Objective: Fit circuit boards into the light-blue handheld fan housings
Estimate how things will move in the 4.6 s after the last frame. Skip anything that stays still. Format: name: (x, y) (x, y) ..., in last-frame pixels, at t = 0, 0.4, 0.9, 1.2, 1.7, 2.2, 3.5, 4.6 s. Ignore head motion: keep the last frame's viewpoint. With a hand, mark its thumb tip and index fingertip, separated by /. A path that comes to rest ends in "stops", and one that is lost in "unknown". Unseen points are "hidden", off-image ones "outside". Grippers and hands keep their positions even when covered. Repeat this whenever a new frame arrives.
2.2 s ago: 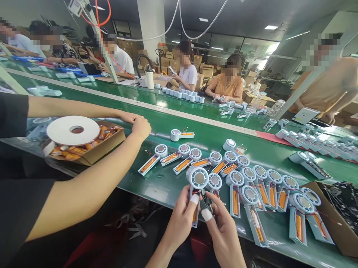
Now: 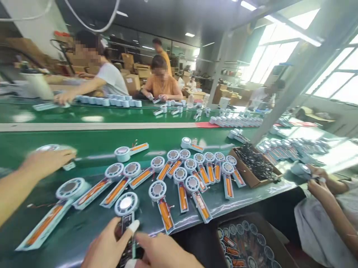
light-blue handheld fan housing: (127, 216) (129, 203) (128, 207) stops
black circuit board: (128, 240) (129, 218) (125, 224) stops
light-blue handheld fan housing: (161, 202) (161, 202) (161, 202) (161, 202) (156, 204) (156, 207) stops
black circuit board: hidden hidden (160, 211) (141, 224) (135, 234) (138, 232) (147, 223) (140, 221)
left hand: (132, 221)/(128, 226) (135, 208)/(131, 211) (152, 215)/(161, 221) (145, 224)/(151, 228) (137, 232)/(143, 227) (148, 223)/(152, 220) (141, 232)/(151, 234) (136, 233)/(142, 210)

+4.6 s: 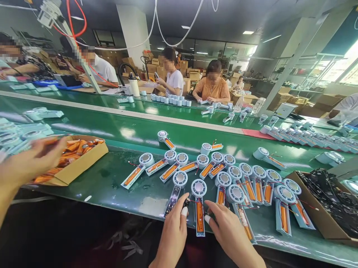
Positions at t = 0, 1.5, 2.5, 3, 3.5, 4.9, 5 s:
left hand: (184, 211)/(188, 195) (185, 206)/(188, 200) (188, 207)/(195, 202) (186, 209)/(193, 198) (178, 216)/(192, 200) (185, 210)/(188, 203) (185, 210)/(189, 204)
right hand: (212, 215)/(203, 203) (199, 203)/(192, 202) (197, 203)/(191, 201) (205, 201)/(197, 197) (210, 209)/(202, 210) (196, 203)/(195, 203) (197, 203)/(195, 203)

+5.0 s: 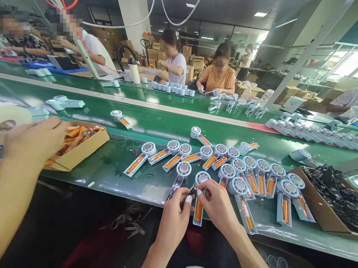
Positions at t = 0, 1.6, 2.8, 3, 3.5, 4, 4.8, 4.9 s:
light-blue handheld fan housing: (201, 190) (196, 190) (194, 188) (194, 189) (198, 188) (192, 187) (197, 181) (198, 182)
black circuit board: (188, 196) (199, 205) (199, 219) (201, 210) (208, 215) (203, 201) (199, 204) (200, 201)
left hand: (188, 199)/(192, 193) (207, 206)/(206, 198) (192, 193)/(194, 189) (192, 194)/(196, 193) (200, 199)/(199, 187) (192, 192)/(196, 190) (196, 190)/(195, 185) (197, 190)/(196, 186)
right hand: (200, 192)/(198, 192) (203, 209)/(200, 202) (193, 226)/(202, 233) (190, 214)/(202, 233) (206, 196)/(202, 216) (205, 210)/(203, 195) (203, 217)/(205, 190) (202, 216)/(207, 190)

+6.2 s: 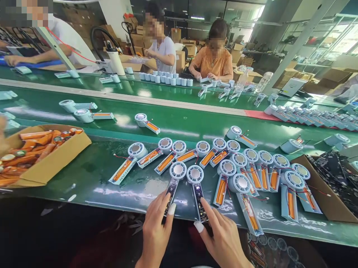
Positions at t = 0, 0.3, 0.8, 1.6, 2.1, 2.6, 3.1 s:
left hand: (169, 206)/(171, 194) (169, 205)/(172, 193) (172, 203)/(174, 188) (172, 200)/(175, 189) (171, 201)/(175, 189) stops

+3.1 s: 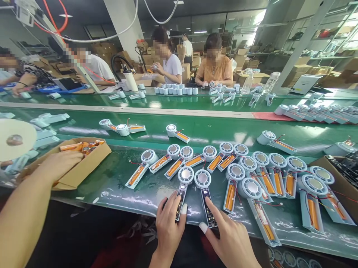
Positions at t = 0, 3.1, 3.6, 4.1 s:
light-blue handheld fan housing: (183, 185) (229, 126) stops
black circuit board: (181, 199) (228, 131) stops
light-blue handheld fan housing: (205, 189) (237, 128) stops
black circuit board: (209, 207) (233, 133) stops
light-blue handheld fan housing: (128, 130) (148, 131) (189, 131) (187, 131)
light-blue handheld fan housing: (176, 132) (176, 132) (206, 132) (216, 139)
left hand: (179, 207)/(182, 197) (163, 137)/(163, 134) (194, 141)/(197, 142) (205, 152)/(213, 160)

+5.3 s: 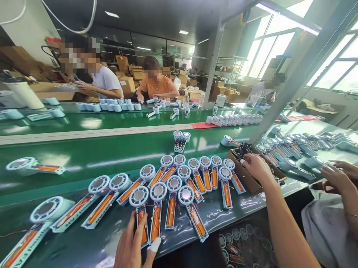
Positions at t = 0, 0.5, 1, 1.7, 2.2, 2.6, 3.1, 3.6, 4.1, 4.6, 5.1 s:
light-blue handheld fan housing: (140, 208) (138, 214) (138, 214) (128, 228) (125, 232) (121, 236) (121, 238) (120, 238) (114, 246) (100, 262) (100, 262)
black circuit board: hidden (258, 160) outside (111, 257) (105, 257) (107, 263) (109, 267) (117, 257) (114, 261) (104, 263) (96, 265)
left hand: (147, 239)/(143, 215) (119, 254)/(120, 233) (103, 263)/(112, 250) (117, 246)/(122, 249) (123, 243)/(121, 256) (118, 247)/(126, 255) (115, 264)/outside outside outside outside/(118, 261) outside/(109, 257)
right hand: (245, 160)/(243, 157) (258, 156)/(256, 159) (131, 266)/outside (138, 229)/(128, 238) (135, 241)/(126, 252) (129, 246)/(116, 254) (129, 246)/(122, 258) (126, 246)/(122, 259) (124, 250)/(114, 262) (134, 230)/(124, 227) (136, 235)/(130, 241)

